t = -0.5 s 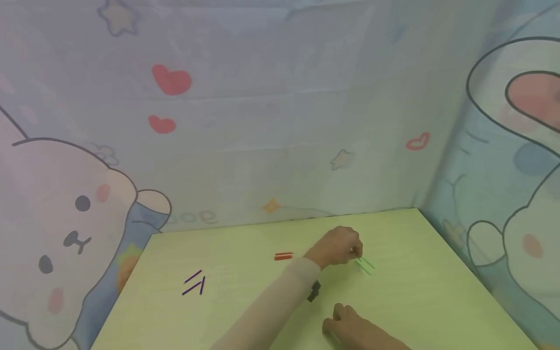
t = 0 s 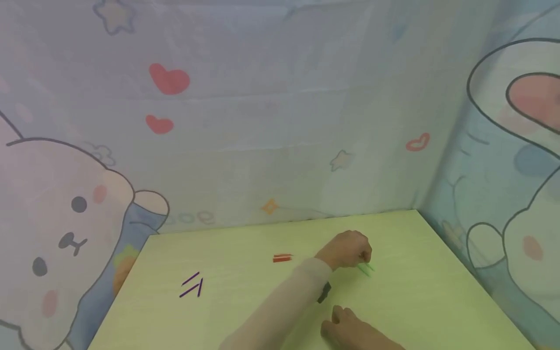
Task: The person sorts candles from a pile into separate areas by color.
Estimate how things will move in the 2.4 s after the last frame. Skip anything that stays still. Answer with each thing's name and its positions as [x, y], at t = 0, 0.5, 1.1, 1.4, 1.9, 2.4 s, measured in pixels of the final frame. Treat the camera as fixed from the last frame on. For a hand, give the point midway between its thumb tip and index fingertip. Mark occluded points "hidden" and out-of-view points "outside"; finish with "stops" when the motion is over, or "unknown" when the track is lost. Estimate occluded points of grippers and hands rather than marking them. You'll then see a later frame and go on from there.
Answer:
left hand: [358, 256] [361, 259] [362, 259] [360, 257] [327, 249] [270, 277]

